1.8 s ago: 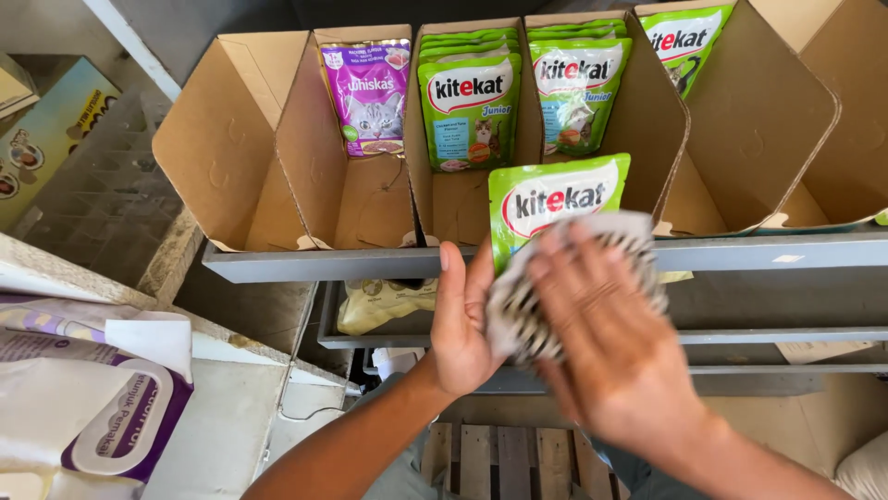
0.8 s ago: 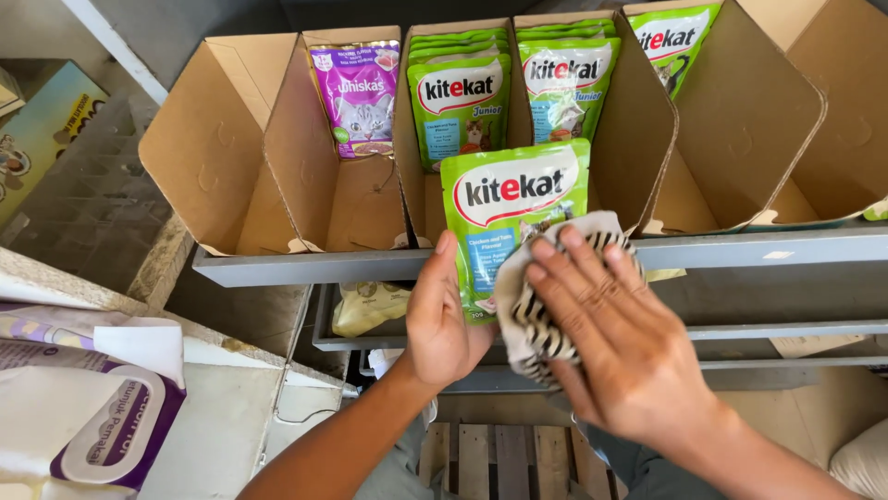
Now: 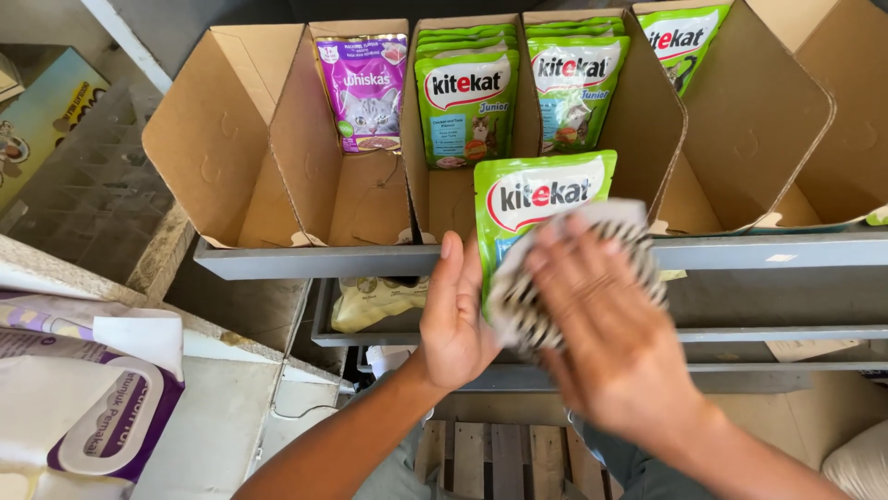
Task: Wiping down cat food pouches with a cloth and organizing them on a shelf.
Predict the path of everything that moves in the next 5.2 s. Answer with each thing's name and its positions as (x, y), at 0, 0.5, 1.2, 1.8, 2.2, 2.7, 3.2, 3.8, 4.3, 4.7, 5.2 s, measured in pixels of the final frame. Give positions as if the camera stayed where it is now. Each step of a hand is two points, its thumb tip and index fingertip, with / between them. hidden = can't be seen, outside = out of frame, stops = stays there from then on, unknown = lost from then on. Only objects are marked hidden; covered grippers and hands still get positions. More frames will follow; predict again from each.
green Kitekat cat food pouch: (547, 236) (556, 233) (527, 231) (538, 227) (550, 227) (525, 220) (526, 223) (512, 209) (511, 210) (525, 210) (534, 212)
black-and-white striped cloth: (569, 275) (550, 284) (660, 257) (579, 266) (545, 301) (579, 279) (574, 283) (550, 310) (568, 285) (549, 304) (567, 279)
left hand: (447, 243)/(527, 205) (425, 243)/(549, 213) (493, 256)/(523, 220) (441, 246)/(536, 198) (447, 250)/(539, 215) (485, 256)/(518, 230) (483, 254)/(523, 225) (465, 248)/(500, 224) (472, 250)/(508, 220) (422, 243)/(536, 211) (464, 252)/(546, 215)
right hand: (539, 342)/(532, 258) (538, 347)/(526, 267) (665, 269)/(683, 179) (547, 333)/(542, 248) (524, 356)/(513, 277) (546, 350)/(542, 264) (556, 342)/(553, 260) (529, 368)/(518, 290) (545, 341)/(550, 260) (529, 364)/(510, 287) (538, 345)/(527, 264)

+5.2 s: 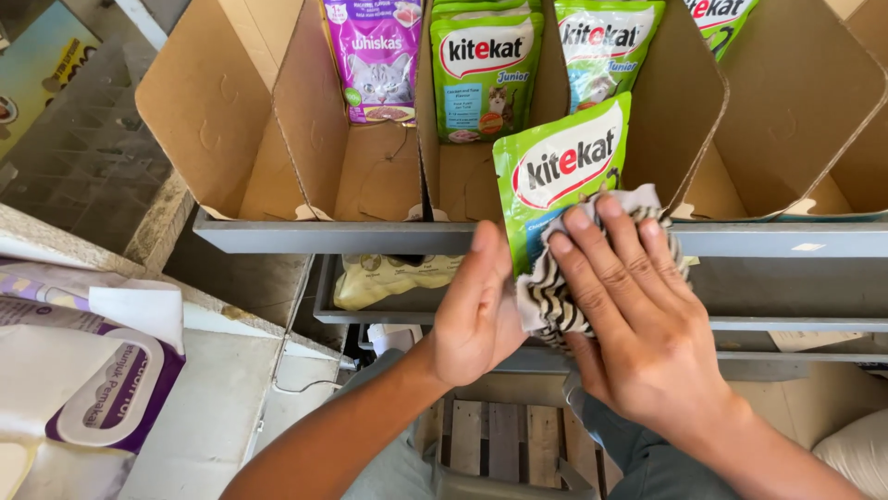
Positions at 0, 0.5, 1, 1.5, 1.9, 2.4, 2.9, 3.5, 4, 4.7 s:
green Kitekat cat food pouch: (563, 192) (545, 181) (526, 192) (548, 190) (530, 176) (527, 178) (519, 173) stops
black-and-white striped cloth: (594, 264) (573, 296) (600, 275) (590, 291) (704, 250) (596, 286) (638, 261) (601, 278) (583, 296) (573, 299)
left hand: (486, 231)/(575, 196) (502, 231)/(543, 205) (503, 235)/(530, 197) (517, 232)/(550, 199) (496, 207)/(532, 164) (494, 221)/(526, 187) (489, 207)/(529, 164) (478, 204)/(531, 159) (478, 204)/(527, 160) (479, 209)/(523, 170)
right hand: (558, 332)/(553, 247) (545, 349)/(527, 277) (570, 334)/(572, 250) (561, 347)/(562, 265) (687, 279)/(712, 193) (566, 340)/(563, 261) (606, 321)/(616, 237) (584, 331)/(575, 257) (568, 346)/(563, 265) (562, 342)/(554, 270)

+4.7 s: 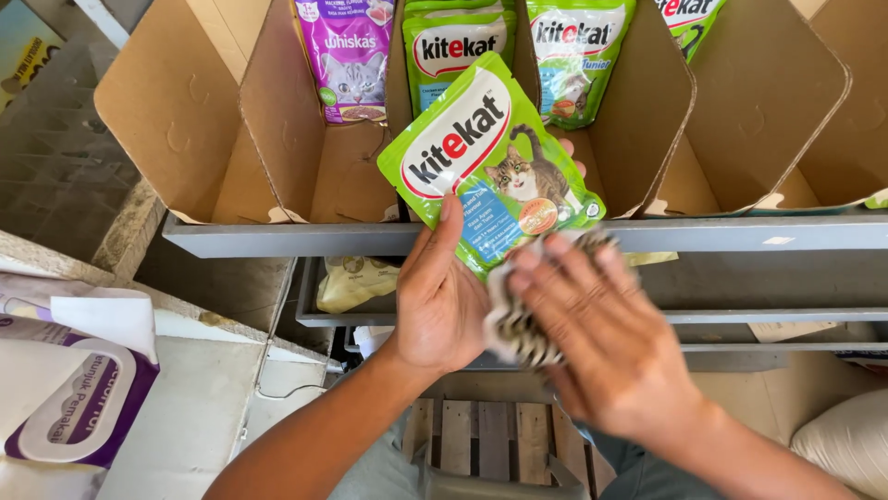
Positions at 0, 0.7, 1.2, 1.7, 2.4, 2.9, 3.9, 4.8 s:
green Kitekat cat food pouch: (490, 172) (482, 167) (493, 172) (495, 182) (490, 167) (491, 167) (487, 173) (503, 185)
black-and-white striped cloth: (552, 297) (564, 278) (536, 308) (603, 256) (539, 312) (590, 283) (575, 282) (602, 256)
left hand: (453, 208)/(498, 167) (457, 210)/(502, 170) (454, 215)/(496, 190) (472, 215)/(520, 165) (454, 211)/(492, 169) (462, 212)/(505, 165) (456, 211)/(511, 161) (474, 215)/(526, 167)
right hand: (543, 341)/(532, 269) (554, 343)/(529, 266) (534, 349)/(504, 284) (601, 304)/(591, 222) (536, 360)/(506, 291) (573, 346)/(544, 280) (567, 324)/(530, 264) (588, 310)/(572, 237)

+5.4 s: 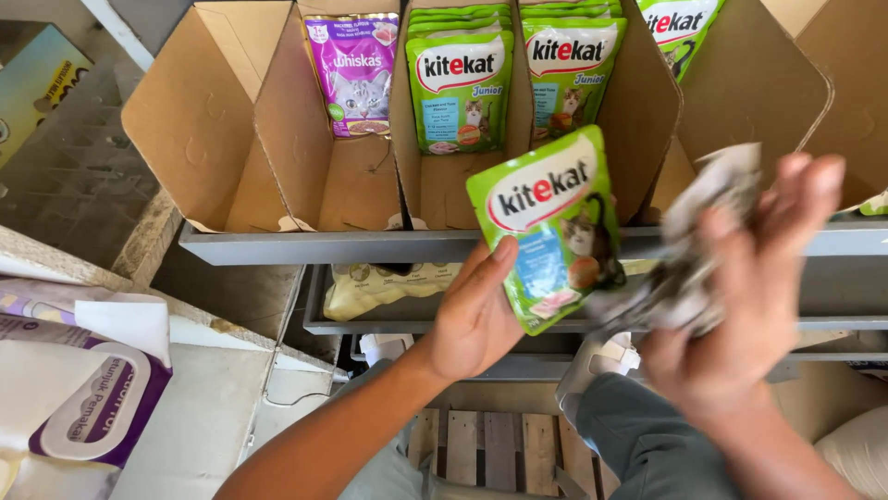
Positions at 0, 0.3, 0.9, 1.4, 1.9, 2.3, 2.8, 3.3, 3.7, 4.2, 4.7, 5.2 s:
green Kitekat cat food pouch: (547, 228) (566, 258) (585, 267) (588, 257) (593, 278) (586, 276) (584, 273) (566, 242) (593, 220) (591, 235) (589, 254) (582, 248)
black-and-white striped cloth: (690, 250) (598, 245) (595, 256) (584, 272) (613, 258) (611, 262) (598, 270) (585, 291) (675, 295) (612, 283) (600, 240) (563, 281)
left hand: (510, 248)/(564, 214) (459, 235)/(585, 215) (478, 239)/(589, 224) (474, 240)/(584, 235) (470, 238)/(603, 232) (472, 245)/(598, 235) (482, 250)/(597, 253) (456, 249)/(584, 194) (531, 251)/(554, 200) (522, 263)/(564, 212) (474, 249)/(579, 205) (463, 266)/(570, 202)
right hand: (649, 274)/(682, 214) (557, 304)/(579, 206) (553, 319)/(556, 236) (536, 340)/(520, 263) (568, 322)/(569, 237) (563, 321)/(565, 241) (565, 320)/(557, 239) (539, 349)/(594, 224) (685, 270)/(662, 266) (581, 319)/(604, 257) (553, 319)/(563, 223) (536, 352)/(532, 256)

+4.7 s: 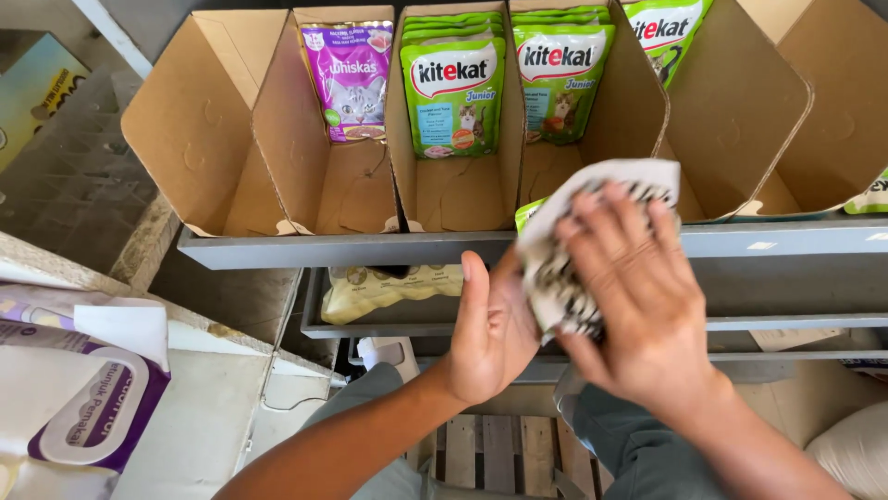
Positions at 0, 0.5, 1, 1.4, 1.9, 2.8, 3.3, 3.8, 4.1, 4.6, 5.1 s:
green Kitekat cat food pouch: (583, 261) (576, 255) (572, 254) (578, 258) (575, 255) (567, 251) (571, 251) (544, 240) (555, 250) (561, 253) (524, 225)
black-and-white striped cloth: (594, 247) (558, 287) (582, 262) (563, 290) (589, 255) (587, 249) (563, 280) (570, 264) (575, 253) (564, 266) (545, 282)
left hand: (471, 256)/(573, 213) (460, 273)/(564, 210) (458, 274)/(563, 229) (460, 275)/(560, 247) (470, 280)/(566, 235) (455, 253)/(566, 220) (455, 255)/(566, 239) (431, 239)/(551, 212) (441, 236)/(562, 213) (452, 232)/(557, 227) (476, 238)/(522, 210)
right hand: (548, 325)/(557, 231) (532, 357)/(527, 262) (532, 336)/(551, 243) (523, 353)/(526, 266) (544, 329)/(561, 235) (537, 321)/(554, 231) (524, 353)/(519, 263) (541, 324)/(547, 237) (541, 317)/(541, 227) (514, 341)/(508, 248) (522, 340)/(522, 250)

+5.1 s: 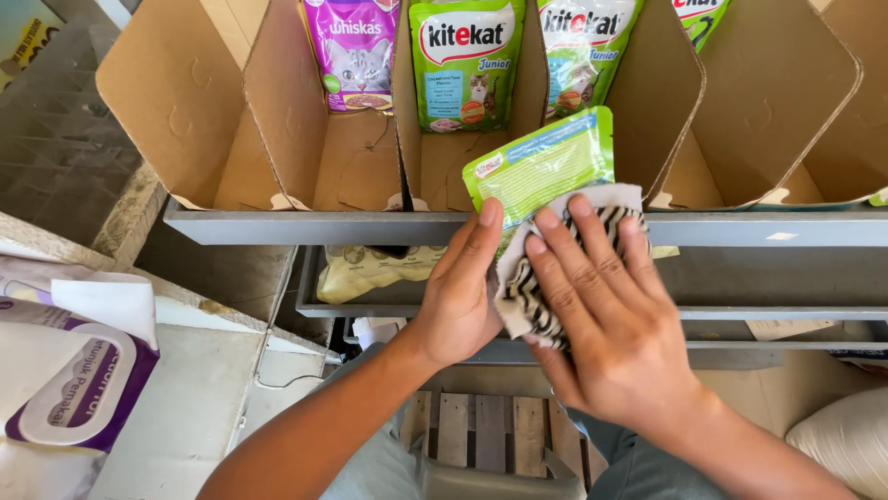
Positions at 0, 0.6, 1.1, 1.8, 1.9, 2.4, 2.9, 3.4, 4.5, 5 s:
green Kitekat cat food pouch: (547, 201) (561, 206) (529, 194) (541, 193) (549, 195) (519, 177) (530, 187) (497, 170) (523, 182) (555, 188)
black-and-white striped cloth: (566, 264) (567, 262) (581, 244) (576, 243) (561, 276) (568, 254) (552, 280) (548, 289) (526, 295) (549, 260)
left hand: (494, 215)/(544, 186) (447, 199)/(572, 183) (481, 207)/(538, 175) (476, 205)/(544, 183) (479, 207)/(547, 191) (469, 196)/(522, 165) (475, 207)/(521, 179) (429, 189)/(489, 153) (422, 191)/(548, 156) (443, 200)/(558, 184)
right hand: (538, 324)/(544, 228) (532, 330)/(529, 238) (549, 321)/(541, 231) (533, 320)/(533, 227) (524, 338)/(511, 251) (539, 324)/(533, 240) (524, 346)/(523, 253) (543, 344)/(523, 271) (532, 340)/(504, 269) (544, 302)/(520, 267)

